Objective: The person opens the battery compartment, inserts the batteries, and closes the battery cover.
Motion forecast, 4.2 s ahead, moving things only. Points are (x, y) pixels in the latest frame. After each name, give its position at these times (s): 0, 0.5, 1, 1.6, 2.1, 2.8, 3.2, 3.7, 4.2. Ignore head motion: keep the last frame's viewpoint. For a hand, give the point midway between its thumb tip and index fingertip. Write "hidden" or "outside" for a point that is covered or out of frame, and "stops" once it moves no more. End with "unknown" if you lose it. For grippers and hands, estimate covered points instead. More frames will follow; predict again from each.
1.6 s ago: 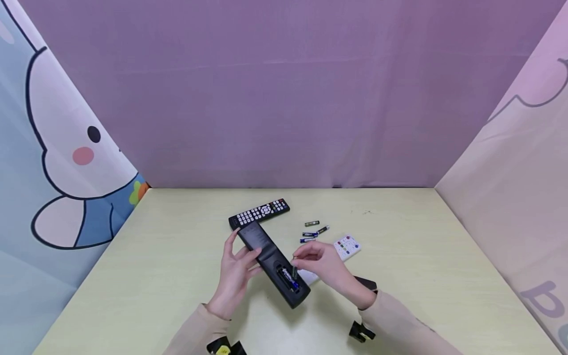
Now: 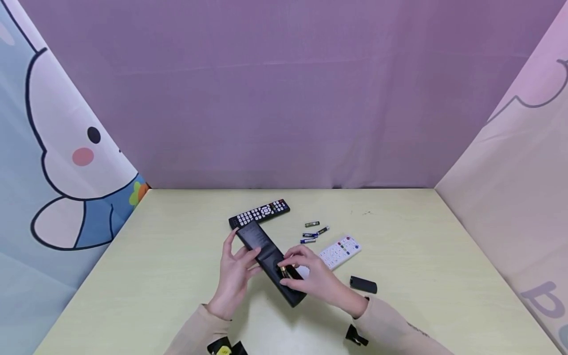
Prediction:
black and yellow battery: (286, 273) (285, 277) (286, 277) (283, 274) (282, 275) (280, 280) stops
right hand: (278, 275) (277, 287) (278, 287) (281, 289) (281, 290) (301, 281) (319, 277) (336, 277) (345, 280)

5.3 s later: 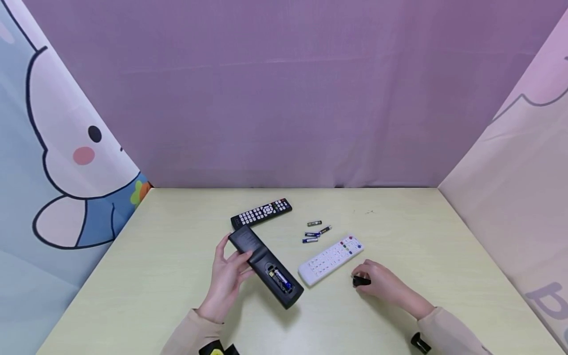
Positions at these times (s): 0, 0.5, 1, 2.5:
black battery cover: (362, 281) (359, 278) (352, 272) (314, 268)
right hand: (354, 283) (351, 279) (344, 271) (311, 259)

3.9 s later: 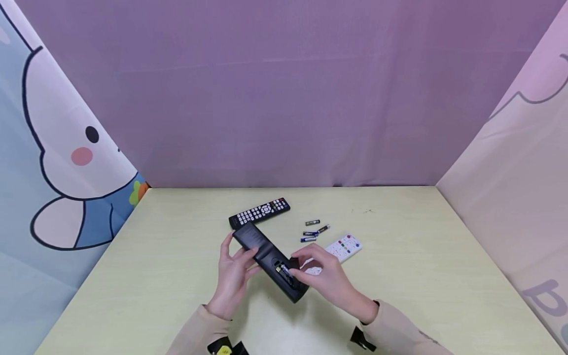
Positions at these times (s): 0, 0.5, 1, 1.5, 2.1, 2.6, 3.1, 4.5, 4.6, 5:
black battery cover: (296, 268) (292, 270) (291, 273) (291, 277) (291, 278) (293, 282) (293, 283) (284, 269) stops
right hand: (290, 266) (285, 268) (284, 269) (281, 272) (281, 275) (283, 269) (283, 269) (287, 285) (287, 285) (288, 280)

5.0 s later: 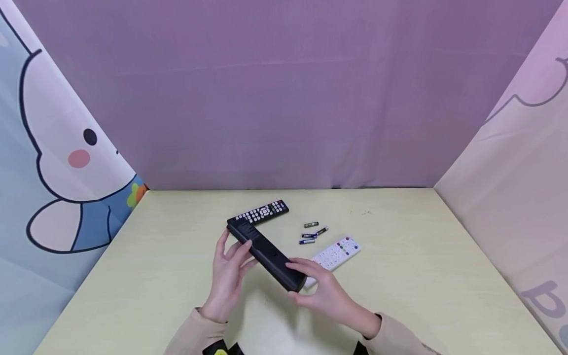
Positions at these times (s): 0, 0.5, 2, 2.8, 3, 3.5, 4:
large black remote control: (266, 255) (265, 255) (226, 265) (174, 256) (169, 255) stops
left hand: (236, 237) (241, 236) (226, 237) (184, 233) (179, 234) (173, 236) (173, 239)
right hand: (285, 281) (285, 280) (310, 281) (343, 272) (348, 272) stops

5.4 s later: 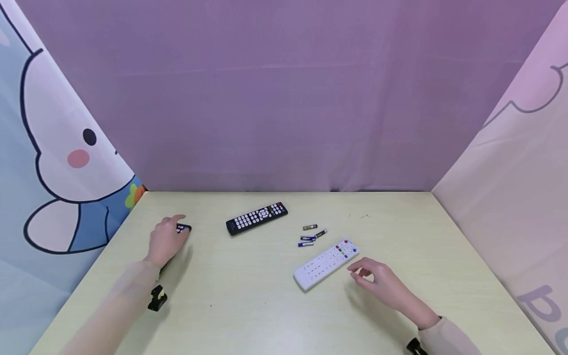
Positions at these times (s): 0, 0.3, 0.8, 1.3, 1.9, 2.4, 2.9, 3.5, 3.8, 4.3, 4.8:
white remote control: (327, 264) (327, 264) (327, 264) (327, 264) (327, 264) (330, 261) (329, 261) (326, 256) (325, 249) (316, 235) (303, 230)
left hand: (183, 223) (205, 219) (255, 231) (296, 246) (320, 264) (327, 270) (328, 267) (323, 259) (322, 250) (311, 237) (299, 232)
right hand: (349, 274) (352, 269) (354, 263) (355, 255) (356, 250) (356, 251) (358, 251) (358, 254) (356, 256) (350, 258) (344, 262)

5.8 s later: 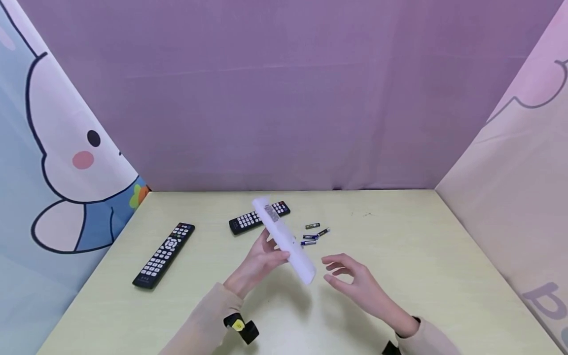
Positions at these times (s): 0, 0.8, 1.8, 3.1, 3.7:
white remote control: (284, 240) (287, 242) (281, 248) (282, 253) (281, 253)
left hand: (282, 237) (284, 238) (251, 221) (257, 227) (259, 229)
right hand: (323, 269) (308, 274) (304, 280) (291, 277) (288, 279)

